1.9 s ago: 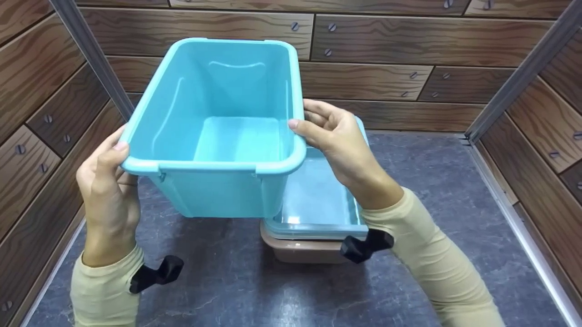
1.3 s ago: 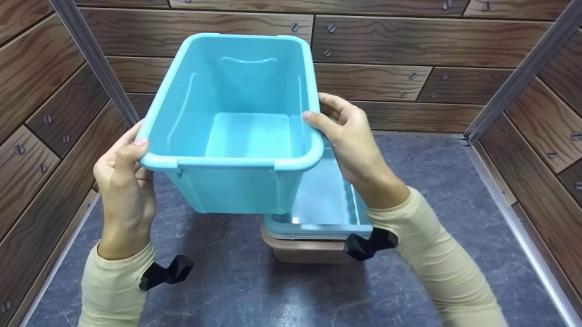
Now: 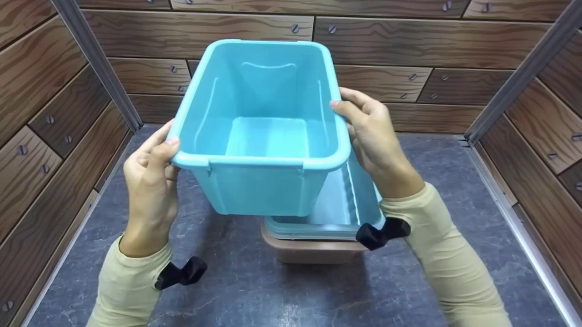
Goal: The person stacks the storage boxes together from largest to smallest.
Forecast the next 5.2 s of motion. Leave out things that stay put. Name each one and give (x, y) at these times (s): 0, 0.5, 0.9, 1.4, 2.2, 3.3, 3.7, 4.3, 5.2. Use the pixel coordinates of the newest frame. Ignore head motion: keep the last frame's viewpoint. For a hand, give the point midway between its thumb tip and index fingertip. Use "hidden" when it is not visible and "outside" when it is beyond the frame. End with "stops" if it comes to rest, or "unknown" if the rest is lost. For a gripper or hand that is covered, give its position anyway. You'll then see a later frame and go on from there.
small turquoise plastic storage box: (264, 125) (275, 126) (282, 127) (290, 128) (306, 128) (324, 131) (329, 131) (331, 135) (329, 139)
left hand: (191, 135) (202, 137) (209, 139) (218, 140) (236, 141) (258, 141) (263, 144) (271, 147) (273, 152)
right hand: (337, 104) (347, 104) (354, 106) (362, 105) (376, 105) (394, 109) (399, 110) (400, 115) (395, 123)

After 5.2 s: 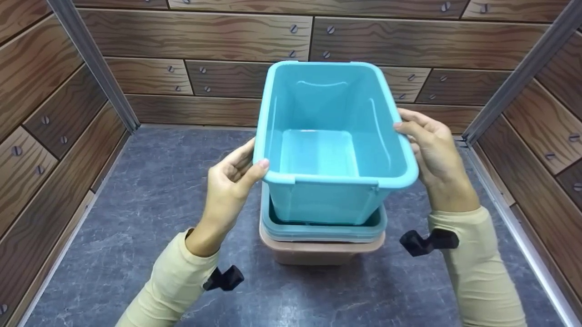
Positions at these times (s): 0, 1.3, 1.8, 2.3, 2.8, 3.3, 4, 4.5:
small turquoise plastic storage box: (328, 140) (327, 147) (327, 148) (323, 151) (322, 152) (323, 154) stops
left hand: (272, 154) (275, 164) (276, 168) (275, 170) (274, 172) (275, 174) (275, 178) (276, 180)
right hand: (395, 124) (391, 135) (392, 139) (386, 143) (385, 146) (385, 149) stops

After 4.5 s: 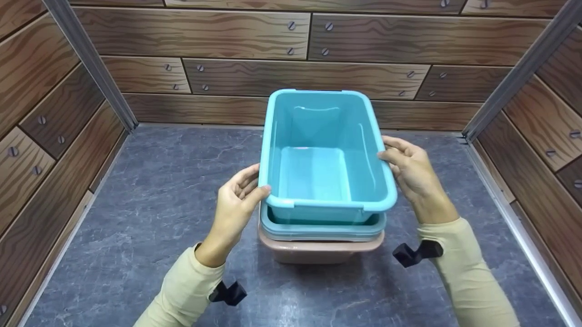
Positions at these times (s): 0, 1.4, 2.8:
left hand: (274, 179) (275, 186) (276, 191)
right hand: (384, 151) (381, 155) (378, 164)

